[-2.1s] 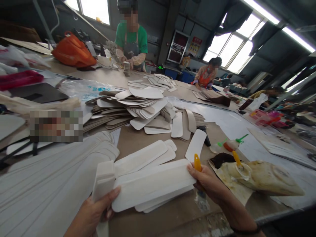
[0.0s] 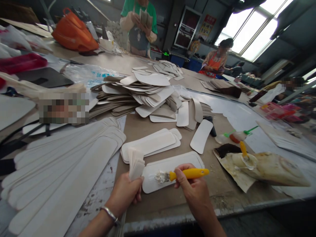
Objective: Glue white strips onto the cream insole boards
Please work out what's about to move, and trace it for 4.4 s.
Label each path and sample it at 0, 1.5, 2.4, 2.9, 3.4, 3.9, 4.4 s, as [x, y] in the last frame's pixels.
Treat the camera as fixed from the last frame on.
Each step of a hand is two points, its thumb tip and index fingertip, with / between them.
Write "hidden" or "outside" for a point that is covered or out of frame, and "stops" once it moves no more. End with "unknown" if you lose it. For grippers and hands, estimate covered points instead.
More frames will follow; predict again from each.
yellow-handled glue brush: [182, 174] [168, 186] [155, 208] [167, 191] [188, 186] [172, 176] [155, 168]
bundle of white strips: [136, 167] [143, 183] [131, 187] [124, 190] [131, 195] [130, 172] [130, 169]
single white strip: hidden hidden hidden [149, 185] [168, 189] [172, 194] [178, 194]
left hand: [143, 178]/[140, 189] [157, 198]/[155, 211] unknown
right hand: [175, 169]/[176, 173] [149, 186]/[154, 192] [147, 200]/[139, 204] [154, 188]/[151, 193] [174, 180]/[171, 183] [164, 182]/[169, 190] [155, 171]/[157, 172]

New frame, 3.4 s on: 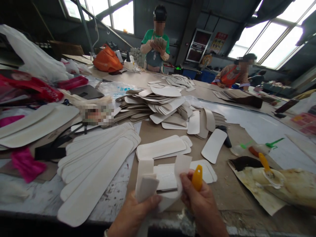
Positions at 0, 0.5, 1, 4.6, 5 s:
yellow-handled glue brush: [196, 184] [181, 178] [166, 170] [225, 178] [221, 175]
bundle of white strips: [146, 184] [144, 169] [144, 166] [141, 164] [138, 162]
single white strip: [177, 184] [181, 194] [187, 197] [181, 178] [177, 174]
left hand: [162, 193]/[159, 193] [156, 176]/[153, 182] [154, 176]/[151, 183] [153, 172]/[142, 185] [150, 169]/[144, 179]
right hand: [182, 176]/[180, 181] [174, 182]/[178, 191] [165, 172]/[168, 175] [212, 173]/[214, 183] [208, 170]/[214, 181]

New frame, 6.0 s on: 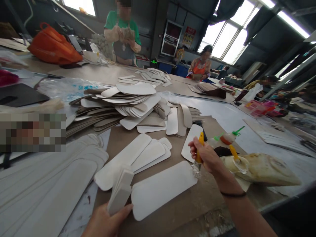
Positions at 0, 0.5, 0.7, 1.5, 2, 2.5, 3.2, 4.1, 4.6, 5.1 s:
yellow-handled glue brush: [199, 154] [161, 192] [172, 190] [197, 180] [157, 214] [182, 195] [204, 186] [150, 195] [144, 208] [140, 212]
bundle of white strips: [115, 192] [123, 190] [121, 190] [119, 192] [118, 193] [118, 193] [115, 192] [115, 200] [108, 213] [101, 223]
right hand: [192, 138]/[189, 146] [166, 178]/[164, 184] [168, 179]/[170, 184] [189, 176]/[188, 177] [160, 206]/[157, 216] [177, 191]/[174, 192] [202, 181]/[199, 182] [156, 178]/[149, 187] [124, 212]/[136, 215] [127, 211]/[130, 219]

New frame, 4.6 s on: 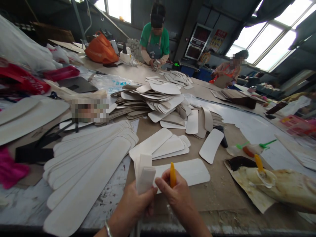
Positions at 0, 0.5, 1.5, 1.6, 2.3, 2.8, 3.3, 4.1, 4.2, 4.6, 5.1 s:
yellow-handled glue brush: [173, 179] [169, 183] [212, 187] [187, 181] [162, 170] [210, 173] [211, 182] [224, 184] [225, 181] [209, 175] [203, 174]
bundle of white strips: [145, 176] [142, 180] [144, 172] [145, 171] [147, 169] [148, 167] [144, 158] [153, 160] [152, 161] [152, 165] [155, 164]
single white strip: hidden [149, 187] [205, 204] [185, 193] [182, 180] [181, 174] [183, 175] [185, 179] [185, 177] [180, 179] [180, 176]
left hand: [159, 187]/[155, 192] [156, 188]/[157, 198] [155, 179]/[150, 193] [155, 179]/[150, 193] [156, 176]/[153, 188] [155, 180]/[149, 192] [156, 169]/[148, 179] [160, 175]/[154, 175] [159, 174]/[152, 175] [156, 179]/[150, 184] [157, 176]/[154, 180]
right hand: [159, 177]/[166, 183] [160, 178]/[160, 185] [195, 187]/[197, 194] [180, 184]/[185, 191] [160, 174]/[161, 176] [206, 172]/[205, 175] [211, 182]/[204, 183] [216, 182]/[209, 182] [214, 178]/[212, 183] [205, 174]/[207, 179] [204, 175]/[204, 178]

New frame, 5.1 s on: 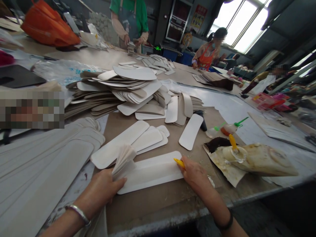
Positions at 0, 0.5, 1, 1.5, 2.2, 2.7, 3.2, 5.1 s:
yellow-handled glue brush: [180, 163] [179, 164] [180, 164] [178, 164] [178, 164] [179, 164] [198, 162] [194, 172]
bundle of white strips: [123, 165] [116, 161] [113, 163] [121, 166] [116, 158] [111, 164] [104, 169] [84, 180]
cream insole board: [151, 172] [151, 172] [151, 172] [151, 172] [152, 169] [151, 170] [150, 172] [132, 191]
single white strip: [152, 172] [152, 172] [153, 173] [153, 173] [152, 171] [150, 171] [150, 173] [136, 186]
left hand: [126, 179]/[121, 185] [122, 172]/[116, 174] [124, 175]/[114, 180] [123, 175]/[118, 169] [125, 167]/[117, 176] [125, 169]/[115, 182] [120, 173]/[112, 183] [100, 191]/[95, 199]
right hand: [181, 164]/[182, 166] [180, 165]/[181, 167] [180, 164]/[181, 167] [182, 166]/[181, 167] [183, 167]/[180, 167] [183, 168]/[180, 168] [193, 160]/[193, 167] [179, 171]/[179, 175]

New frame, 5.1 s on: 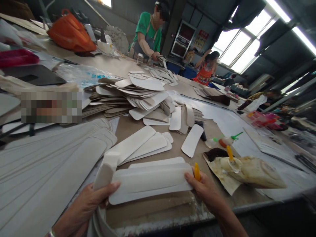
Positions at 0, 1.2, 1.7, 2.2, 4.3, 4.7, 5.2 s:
yellow-handled glue brush: [197, 175] [198, 141] [204, 144] [196, 167] [201, 175] [166, 176] [167, 175]
bundle of white strips: [106, 172] hidden hidden [124, 177] [118, 171] stops
cream insole board: [151, 183] hidden [129, 147] stops
cream insole board: [192, 140] [192, 140] [192, 141] [175, 158] [158, 175] stops
right hand: [185, 173]/[183, 178] [192, 140]/[194, 141] [196, 140]/[196, 140] [186, 152]/[193, 161] [190, 173]/[189, 172] [162, 172]/[163, 173] [163, 171]/[165, 172]

